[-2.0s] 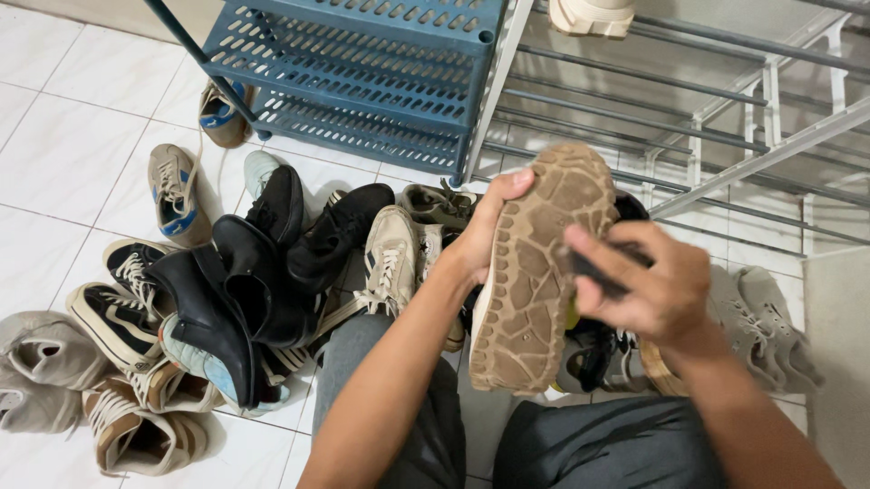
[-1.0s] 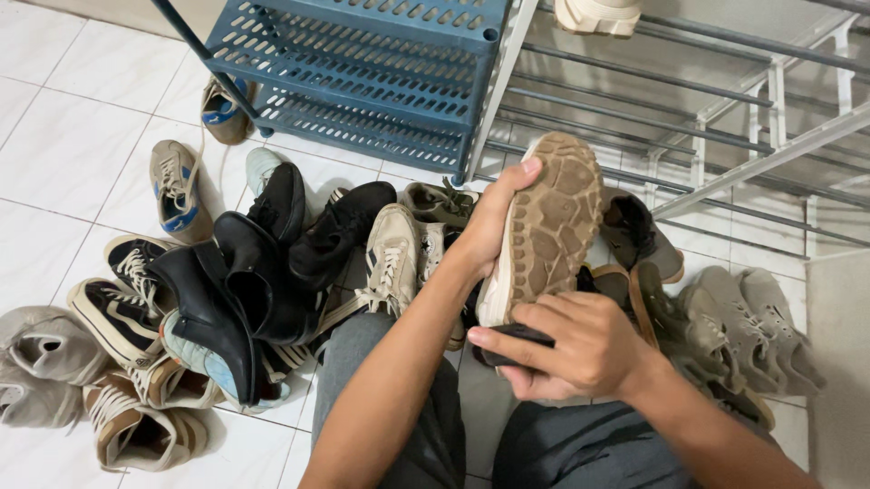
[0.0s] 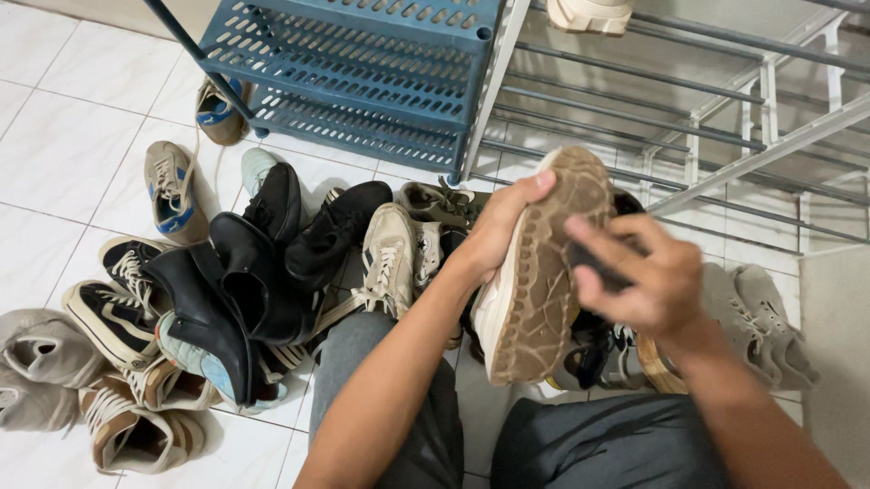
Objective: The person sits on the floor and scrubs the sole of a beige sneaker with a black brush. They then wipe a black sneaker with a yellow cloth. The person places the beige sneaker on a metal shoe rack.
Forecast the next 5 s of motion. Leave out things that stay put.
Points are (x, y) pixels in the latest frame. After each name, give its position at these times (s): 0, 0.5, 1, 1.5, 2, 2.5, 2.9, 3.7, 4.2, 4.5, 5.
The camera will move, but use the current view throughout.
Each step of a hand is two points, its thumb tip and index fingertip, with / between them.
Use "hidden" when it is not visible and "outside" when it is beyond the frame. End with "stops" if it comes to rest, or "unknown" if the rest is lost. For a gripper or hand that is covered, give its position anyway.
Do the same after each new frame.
beige sneaker with tan stripes and brown sole: (541, 268) (544, 272) (545, 295) (542, 276) (541, 285) (545, 293) (538, 282) (544, 295) (536, 267) (537, 294) (538, 290)
black shoe brush: (600, 262) (554, 289) (635, 219) (575, 280) (575, 278) (629, 216) (579, 267) (641, 210) (542, 306) (597, 250) (606, 244)
left hand: (542, 175)/(572, 194) (558, 178)/(581, 200) (582, 201)/(598, 229) (561, 179)/(584, 203) (566, 188)/(585, 212) (576, 199)/(589, 218) (560, 179)/(578, 208) (579, 200)/(591, 221) (548, 170)/(569, 190) (572, 191)/(583, 225) (564, 185)/(578, 219)
right hand: (580, 260)/(569, 229) (536, 300)/(515, 273) (617, 212)/(625, 175) (552, 281)/(539, 257) (559, 284)/(542, 247) (608, 213)/(616, 173) (551, 271)/(546, 235) (622, 211)/(629, 166) (534, 315)/(511, 286) (571, 248)/(567, 215) (587, 245)/(585, 209)

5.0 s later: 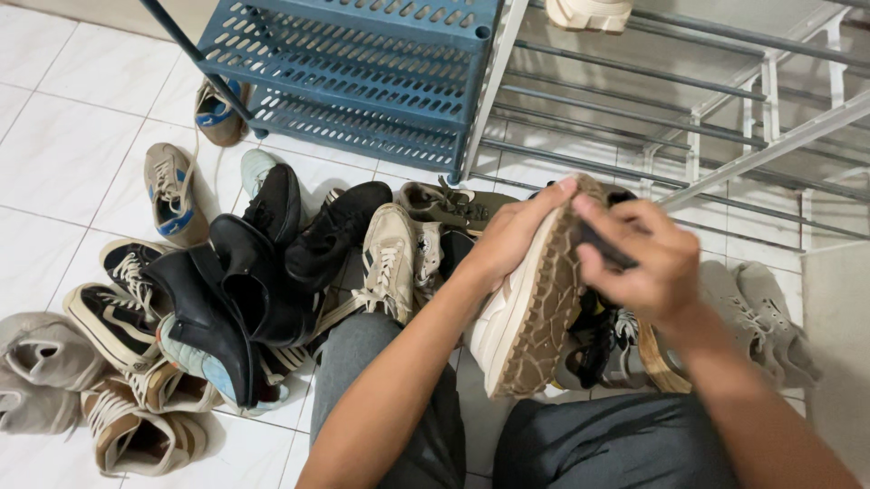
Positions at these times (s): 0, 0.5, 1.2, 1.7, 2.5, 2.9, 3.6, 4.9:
beige sneaker with tan stripes and brown sole: (537, 289) (535, 290) (541, 286) (538, 277) (540, 266) (537, 270) (536, 278) (549, 283)
black shoe brush: (605, 243) (576, 268) (613, 242) (632, 223) (614, 264) (594, 271) (582, 265) (652, 210)
left hand: (562, 184)/(577, 218) (566, 191)/(574, 218) (575, 197)/(578, 212) (532, 182)/(576, 200) (519, 167)/(572, 184) (516, 167)/(570, 184) (533, 176)/(577, 194) (601, 259)/(590, 217)
right hand: (586, 244)/(583, 208) (553, 276)/(540, 247) (592, 245)/(594, 206) (612, 221)/(620, 183) (586, 263)/(573, 240) (568, 269)/(557, 239) (559, 262)/(550, 235) (629, 212)/(644, 168)

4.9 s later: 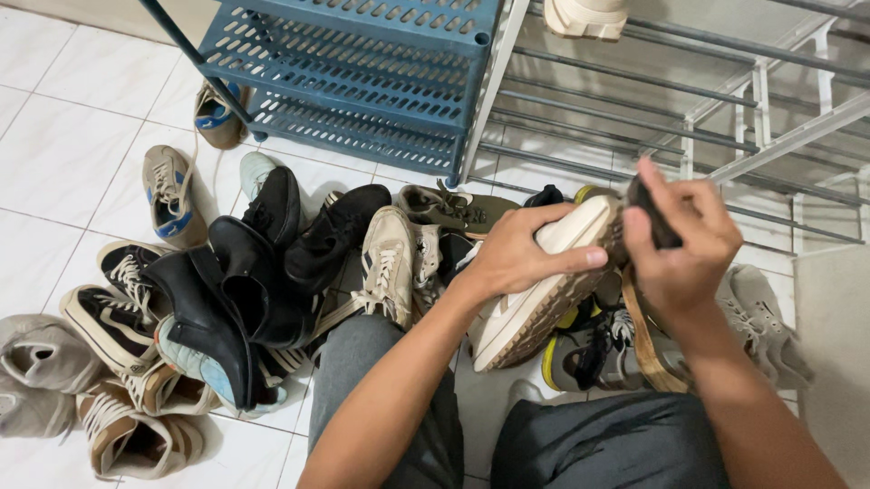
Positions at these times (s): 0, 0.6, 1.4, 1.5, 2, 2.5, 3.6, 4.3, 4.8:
beige sneaker with tan stripes and brown sole: (548, 285) (508, 201) (517, 178) (534, 182) (564, 223) (565, 190) (576, 216) stops
black shoe brush: (650, 213) (583, 260) (639, 215) (663, 210) (686, 221) (604, 235) (635, 222) (720, 199) (642, 213)
left hand: (600, 261)/(589, 220) (464, 172)/(495, 133) (421, 150)/(457, 117) (458, 147)/(429, 104) (542, 271)/(552, 185) (564, 247)/(541, 163) (568, 265)/(585, 181) (565, 263)/(586, 185) (567, 265)/(569, 183)
right hand: (627, 215)/(642, 172) (563, 261)/(563, 217) (563, 258)/(632, 165) (586, 253)/(656, 165) (615, 277)/(675, 173) (588, 238)/(604, 198) (622, 218)/(647, 180) (699, 197)/(732, 165) (609, 213)/(633, 173)

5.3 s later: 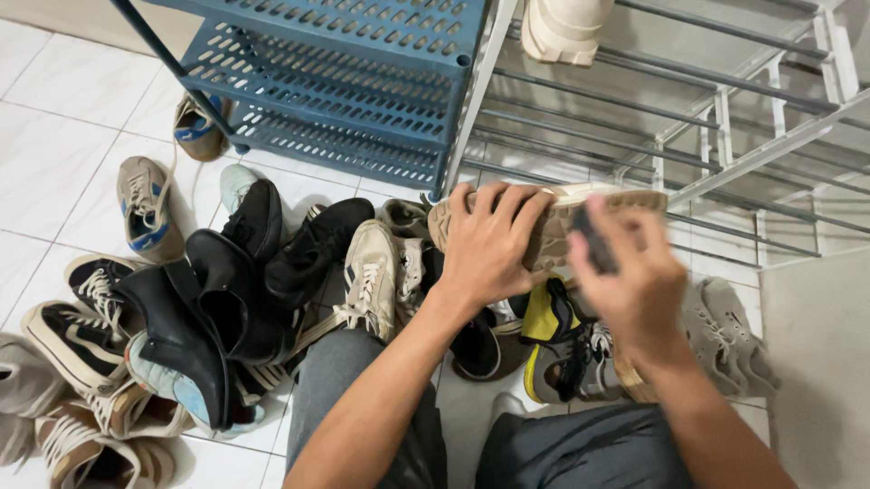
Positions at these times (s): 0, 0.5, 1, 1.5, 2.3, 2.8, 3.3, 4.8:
beige sneaker with tan stripes and brown sole: (551, 225) (550, 233) (544, 239) (548, 253) (554, 214) (564, 192) (518, 193) (523, 194)
black shoe brush: (594, 238) (612, 238) (627, 268) (631, 255) (704, 231) (725, 229) (668, 257) (552, 266)
left hand: (544, 270)/(548, 194) (534, 278)/(544, 194) (515, 284)/(546, 207) (520, 290)/(560, 219) (526, 251)/(561, 200) (540, 233)/(454, 139) (484, 181)/(477, 179) (530, 204)/(438, 159)
right hand: (585, 235)/(603, 197) (587, 237)/(607, 200) (607, 272)/(610, 234) (614, 253)/(609, 223) (634, 247)/(663, 206) (661, 223)/(682, 214) (603, 258)/(649, 242) (535, 273)/(536, 239)

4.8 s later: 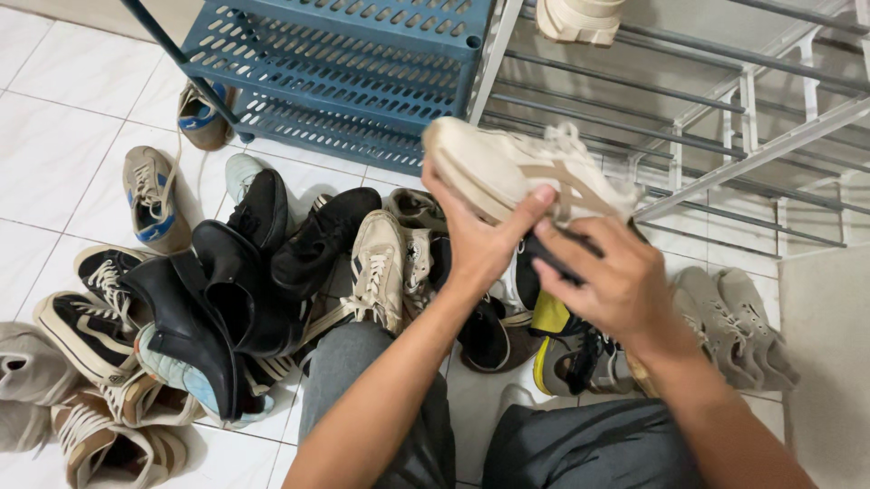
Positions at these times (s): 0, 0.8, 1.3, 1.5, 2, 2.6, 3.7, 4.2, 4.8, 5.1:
beige sneaker with tan stripes and brown sole: (530, 179) (540, 280) (547, 279) (547, 282) (591, 284) (579, 256) (480, 288) (426, 321) (471, 282) (450, 279)
black shoe brush: (560, 254) (619, 229) (619, 235) (611, 251) (672, 211) (611, 235) (603, 212) (572, 236) (579, 262) (585, 264)
left hand: (537, 190)/(442, 143) (559, 205)/(571, 173) (560, 211)/(565, 183) (569, 221)/(572, 187) (591, 292)/(598, 206) (494, 200)/(550, 184) (427, 222)/(482, 216) (399, 268)/(417, 276) (448, 234)/(460, 243) (431, 238)/(430, 231)
right hand: (542, 261)/(543, 225) (588, 238)/(602, 197) (579, 244)/(589, 207) (589, 249)/(593, 216) (653, 211)/(658, 178) (612, 221)/(586, 202) (625, 195)/(616, 180) (584, 221)/(573, 207) (584, 247)/(575, 235) (592, 248)/(583, 233)

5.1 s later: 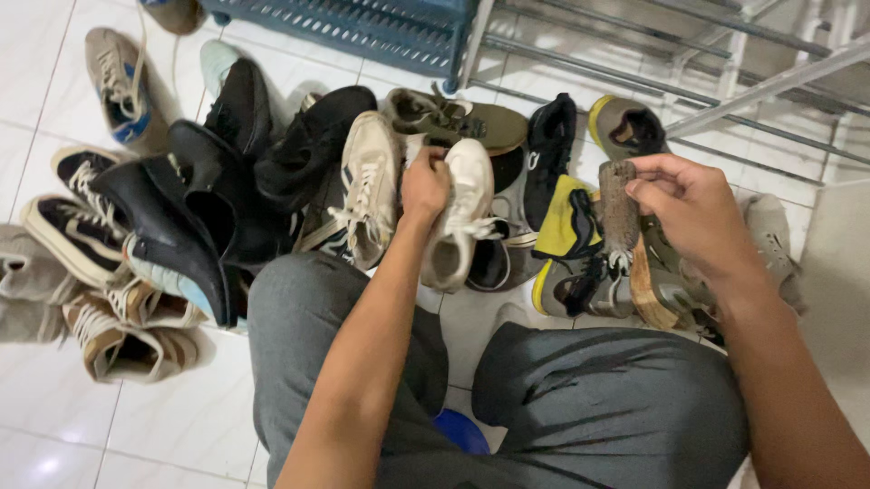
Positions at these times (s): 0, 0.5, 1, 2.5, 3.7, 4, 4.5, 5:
beige sneaker with tan stripes and brown sole: (458, 215) (422, 184) (422, 184) (641, 72) hidden outside outside outside
black shoe brush: (618, 205) (609, 140) (549, 129) (704, 248) stops
left hand: (440, 161)/(439, 152) (602, 187)/(580, 147) (553, 153)/(532, 138) (626, 39)/(616, 33) (740, 90)/(742, 66) (723, 77)/(723, 54) (685, 72)/(684, 35) (670, 53)/(663, 21)
right hand: (631, 186)/(623, 167) (631, 127)/(625, 107) (585, 157)/(577, 146) (567, 135)/(595, 124) outside outside outside outside

